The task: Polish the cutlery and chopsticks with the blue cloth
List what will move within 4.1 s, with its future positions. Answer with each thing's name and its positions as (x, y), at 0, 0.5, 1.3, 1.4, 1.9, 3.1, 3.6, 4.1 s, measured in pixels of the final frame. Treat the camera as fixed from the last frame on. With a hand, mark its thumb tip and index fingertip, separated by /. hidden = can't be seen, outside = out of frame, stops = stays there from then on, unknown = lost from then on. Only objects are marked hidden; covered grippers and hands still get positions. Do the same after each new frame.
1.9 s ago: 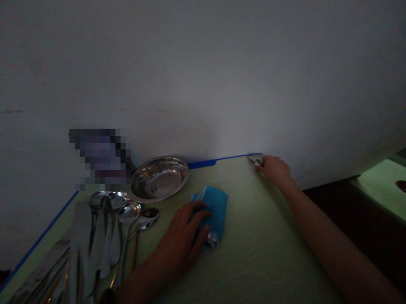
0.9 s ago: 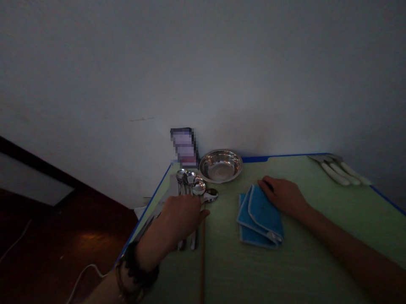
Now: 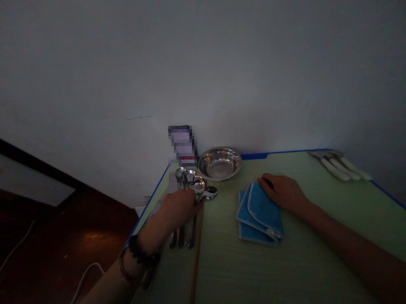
wooden chopstick: (198, 253) (198, 253) (198, 253) (198, 253) (198, 253) (183, 253) (139, 262) (200, 239)
left hand: (202, 203)/(192, 205) (179, 189)/(168, 193) (172, 197)/(169, 196) (173, 197)/(169, 196) (209, 215)/(196, 220) (201, 217)/(189, 238) (180, 237)/(173, 252) (214, 220)/(210, 235)

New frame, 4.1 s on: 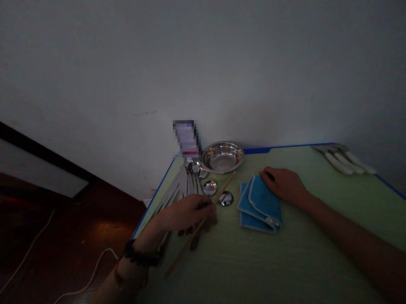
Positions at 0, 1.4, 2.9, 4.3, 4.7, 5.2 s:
blue cloth: (260, 204) (287, 137) (254, 143) (259, 131) (262, 139) (245, 150)
wooden chopstick: (202, 222) (215, 175) (225, 143) (248, 159) (252, 162) (243, 161)
left hand: (215, 207)/(212, 221) (230, 161)/(224, 172) (228, 144)/(229, 156) (247, 162)/(233, 177) (258, 166)/(250, 179) (247, 171)/(242, 176)
right hand: (261, 173)/(266, 179) (291, 115)/(306, 122) (258, 139)/(255, 135) (274, 125)/(272, 123) (282, 122)/(269, 127) (258, 143)/(258, 138)

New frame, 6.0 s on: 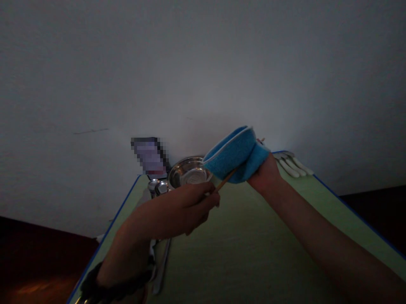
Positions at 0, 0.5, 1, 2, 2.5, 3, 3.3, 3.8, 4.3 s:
blue cloth: (236, 156) (230, 161) (235, 156) (226, 163) (231, 158) (222, 162) (230, 151) (223, 152) (214, 164)
wooden chopstick: (219, 187) (219, 184) (213, 180) (224, 182) (227, 174) (224, 167) (202, 168) (212, 177) (213, 186)
left hand: (218, 196)/(216, 209) (223, 185)/(223, 194) (209, 186)/(207, 201) (222, 195)/(219, 206) (219, 194)/(215, 205) (221, 182)/(212, 204) (204, 178)/(202, 191) (214, 186)/(211, 206) (219, 197)/(207, 213)
right hand: (252, 135)/(240, 138) (248, 145)/(239, 146) (251, 143)/(246, 143) (240, 144)/(236, 150) (247, 141)/(242, 143) (239, 142)/(229, 145) (250, 140)/(231, 144) (225, 157)/(222, 153) (218, 165)/(215, 166)

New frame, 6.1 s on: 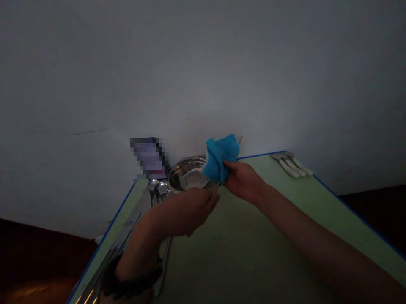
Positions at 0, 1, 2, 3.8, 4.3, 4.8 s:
blue cloth: (221, 157) (251, 128) (234, 199) (235, 199) (233, 147) (223, 157)
wooden chopstick: (217, 187) (203, 168) (205, 182) (203, 186) (206, 167) (197, 193)
left hand: (219, 203)/(209, 218) (187, 179)/(190, 185) (195, 183)/(198, 188) (201, 189)/(201, 197) (206, 175)/(204, 189) (211, 174)/(209, 186)
right hand: (221, 160)/(216, 154) (257, 131)/(252, 132) (233, 194)/(235, 197) (228, 187)/(231, 189) (238, 137)/(229, 144) (232, 146)/(223, 147)

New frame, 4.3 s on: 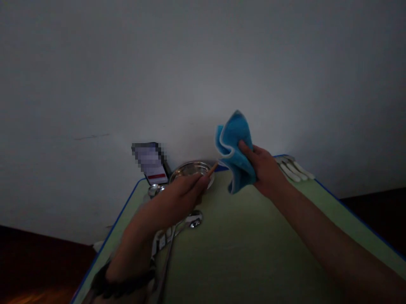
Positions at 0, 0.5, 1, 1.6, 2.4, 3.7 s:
blue cloth: (236, 152) (225, 162) (222, 165) (218, 169) stops
wooden chopstick: (209, 173) (200, 200) (217, 203) (225, 195) (232, 192) (218, 196)
left hand: (210, 181)/(207, 195) (214, 179)/(212, 192) (226, 187)/(223, 200) (214, 180)/(214, 190) (206, 164)/(207, 182) (223, 192)/(220, 204)
right hand: (241, 143)/(232, 149) (235, 151)/(226, 152) unknown

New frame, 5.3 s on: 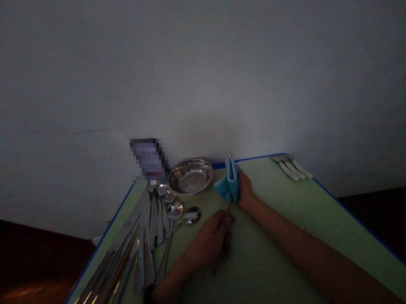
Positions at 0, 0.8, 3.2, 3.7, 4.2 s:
wooden chopstick: (226, 216) (223, 203) (227, 208) stops
left hand: (230, 215)/(236, 225) (224, 208)/(229, 214) (229, 212)/(235, 215) (228, 211)/(232, 220) (228, 210)/(232, 218)

